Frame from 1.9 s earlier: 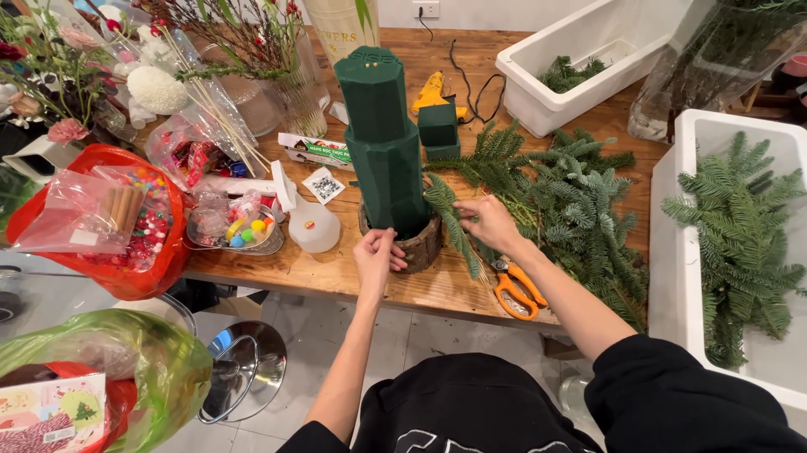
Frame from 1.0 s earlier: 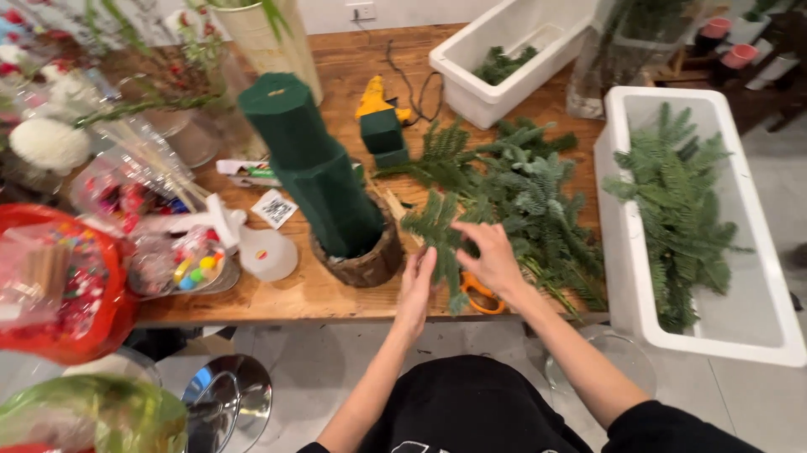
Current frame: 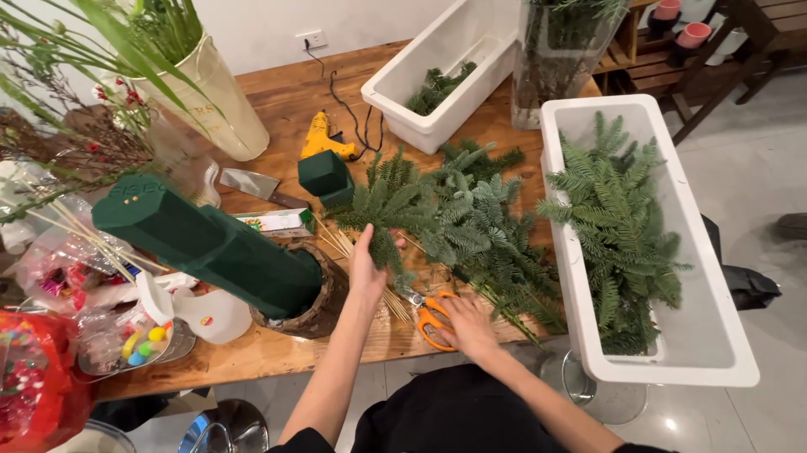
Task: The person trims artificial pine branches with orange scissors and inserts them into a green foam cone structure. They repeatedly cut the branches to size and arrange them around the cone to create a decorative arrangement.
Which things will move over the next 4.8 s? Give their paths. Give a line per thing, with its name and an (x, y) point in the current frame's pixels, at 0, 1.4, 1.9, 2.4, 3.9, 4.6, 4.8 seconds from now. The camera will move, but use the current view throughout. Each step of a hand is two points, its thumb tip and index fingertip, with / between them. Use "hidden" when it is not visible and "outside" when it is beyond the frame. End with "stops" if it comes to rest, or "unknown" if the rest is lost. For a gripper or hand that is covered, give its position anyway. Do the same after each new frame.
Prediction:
orange-handled scissors: (432, 317) (433, 301) (434, 300) (438, 302) (492, 315) stops
dark green fir sprig: (388, 216) (412, 238) (419, 239) (419, 238) (367, 256) stops
left hand: (371, 223)/(381, 229) (396, 255)/(380, 253) (399, 258)/(386, 256) (400, 259)/(390, 251) (469, 243)/(464, 239) (494, 251)/(494, 251) (470, 247)/(460, 236)
right hand: (440, 333)/(436, 300) (419, 273)/(406, 297) (422, 271)/(408, 295) (415, 291)/(417, 302) (489, 321)/(495, 300) stops

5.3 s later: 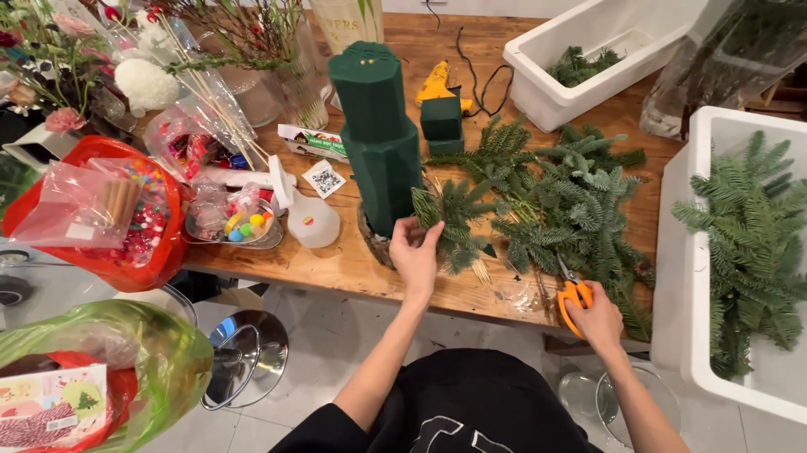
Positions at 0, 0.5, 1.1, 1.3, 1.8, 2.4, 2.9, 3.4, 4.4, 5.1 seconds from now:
orange-handled scissors: (574, 299) (573, 298) (579, 296) (575, 295) (570, 273) (642, 252) (662, 221) (646, 106) (613, 88) (614, 91)
white plastic tub with fir clippings: (595, 57) (595, 57) (595, 57) (595, 57) (595, 57) (614, 37) (602, 46) (596, 58) stops
forked blue-green fir sprig: (454, 220) (455, 219) (475, 251) (511, 247) (522, 252) (570, 220) (572, 208) (604, 48) (534, 34) (518, 46)
left hand: (443, 226)/(422, 223) (452, 224)/(432, 225) (473, 240)/(456, 237) (507, 248)/(502, 238) (531, 241)/(528, 238) (582, 95)/(586, 69) (576, 118)/(576, 110) (568, 127)/(577, 94) (567, 37)/(527, 60) (541, 52)/(517, 69)
right hand: (567, 301)/(583, 284) (566, 301)/(585, 284) (572, 305)/(578, 275) (555, 300)/(561, 279) (548, 270)/(550, 269) (621, 227)/(621, 246) (645, 200)/(637, 222) (634, 69)/(615, 99) (605, 46)/(586, 88) (598, 74)/(596, 94)

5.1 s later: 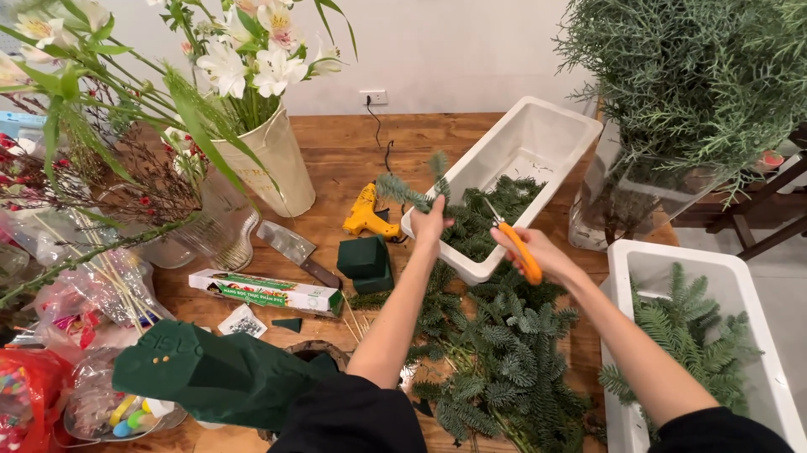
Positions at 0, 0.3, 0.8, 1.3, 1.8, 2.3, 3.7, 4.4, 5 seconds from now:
orange-handled scissors: (513, 244) (520, 249) (522, 250) (535, 251) (535, 247) (532, 248) outside outside outside
forked blue-green fir sprig: (421, 190) (433, 180) (443, 181) (432, 182) (444, 182) (444, 189) (469, 326) outside outside
left hand: (442, 198)/(426, 207) (454, 193)/(438, 196) (463, 200)/(453, 199) (454, 189)/(451, 196) (467, 190)/(462, 200) (468, 193)/(440, 202) (470, 374)/(475, 333) outside/(368, 446) outside/(231, 444)
right hand: (492, 232)/(499, 243) (491, 259)/(510, 243) (495, 258)/(510, 252) (511, 235)/(516, 253) (510, 228)/(514, 249) (507, 233)/(512, 249) outside/(450, 429) outside (330, 439)/(338, 445)

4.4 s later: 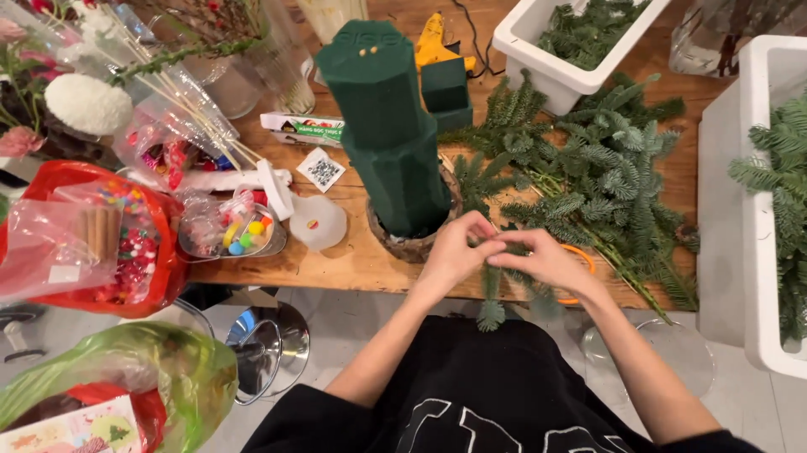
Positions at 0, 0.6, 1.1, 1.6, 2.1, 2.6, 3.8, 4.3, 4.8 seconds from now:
forked blue-green fir sprig: (507, 284) (480, 252) (469, 252) (464, 258) (462, 267) (460, 264) (447, 257) (445, 249) (480, 248)
left hand: (503, 248)/(495, 236) (366, 241)/(370, 231) (343, 217)/(346, 212) (342, 208)/(347, 202) (331, 155)/(350, 141) (358, 153)/(383, 151) (363, 159)/(386, 160) (364, 159)/(384, 165) (378, 252)/(381, 267)
right hand: (487, 264)/(483, 251) (458, 230)/(462, 239) (452, 229)/(452, 220) (451, 228)/(448, 223) (448, 240)/(449, 239) (447, 232)/(450, 229) (440, 221)/(445, 224) (437, 223)/(448, 219) (571, 247)/(564, 247)

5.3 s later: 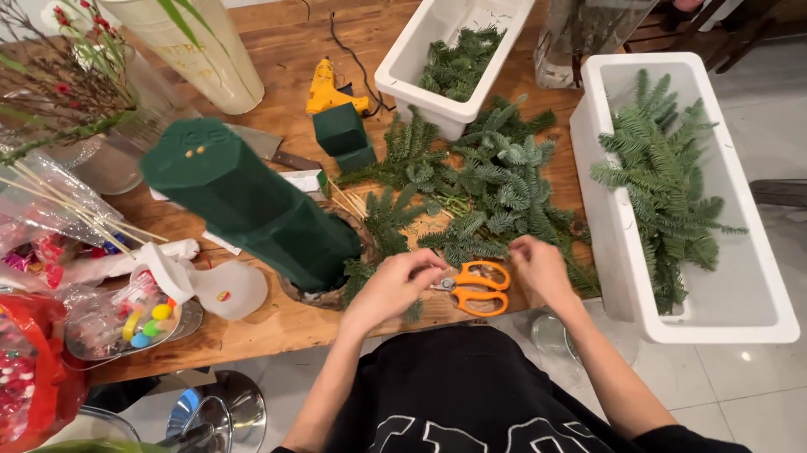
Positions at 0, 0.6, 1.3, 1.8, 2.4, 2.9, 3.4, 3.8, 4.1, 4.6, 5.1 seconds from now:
orange-handled scissors: (473, 287) (473, 287) (473, 287) (473, 287) (473, 287) (473, 287) (473, 287) (473, 287) (471, 293) (548, 129) (511, 58)
bushy fir branch: hidden (513, 195) (478, 216) (413, 222) (389, 230) (423, 223) (512, 152) (466, 174) (465, 152) (428, 106) (439, 91)
left hand: (439, 275)/(448, 275) (518, 231)/(512, 228) (445, 204)/(446, 214) (359, 271)/(342, 261) (353, 273)/(353, 264) (409, 218)/(406, 207) (485, 158)/(464, 150) (471, 153)/(455, 161) (472, 123)/(440, 139) (433, 83)/(421, 94) (451, 67)/(444, 58)
right hand: (512, 255)/(509, 248) (536, 214)/(531, 217) (488, 205)/(483, 180) (410, 203)/(408, 204) (371, 222)/(387, 215) (397, 207)/(402, 207) (525, 130)/(523, 126) (494, 249)/(495, 243) (481, 306)/(467, 278) (531, 147)/(525, 126) (485, 52)/(493, 66)

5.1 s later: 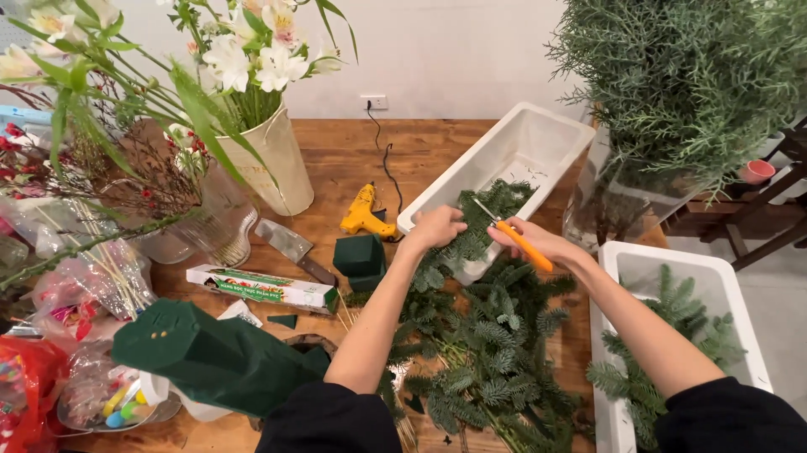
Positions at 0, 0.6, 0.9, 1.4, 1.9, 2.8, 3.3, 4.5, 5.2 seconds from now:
orange-handled scissors: (514, 239) (522, 237) (515, 220) (519, 231) (525, 260) (522, 251) (514, 244) (524, 242) (522, 238)
bushy fir branch: (456, 239) (456, 238) (459, 244) (470, 180) (444, 166) (455, 166) stops
left hand: (465, 227)/(462, 215) (463, 241)/(450, 214) (475, 247)/(476, 234) (497, 204)/(467, 209) (460, 178)/(442, 189) (470, 185)/(463, 198) (462, 187)/(448, 196) (463, 178)/(444, 189) (469, 183)/(456, 196)
right hand: (487, 232)/(499, 240) (493, 240)/(508, 247) (491, 230)/(501, 217) (505, 212)/(519, 212) (497, 254)/(508, 254) (494, 235)/(505, 250) (485, 233)/(498, 246) (498, 210)/(502, 245) (496, 210)/(501, 239)

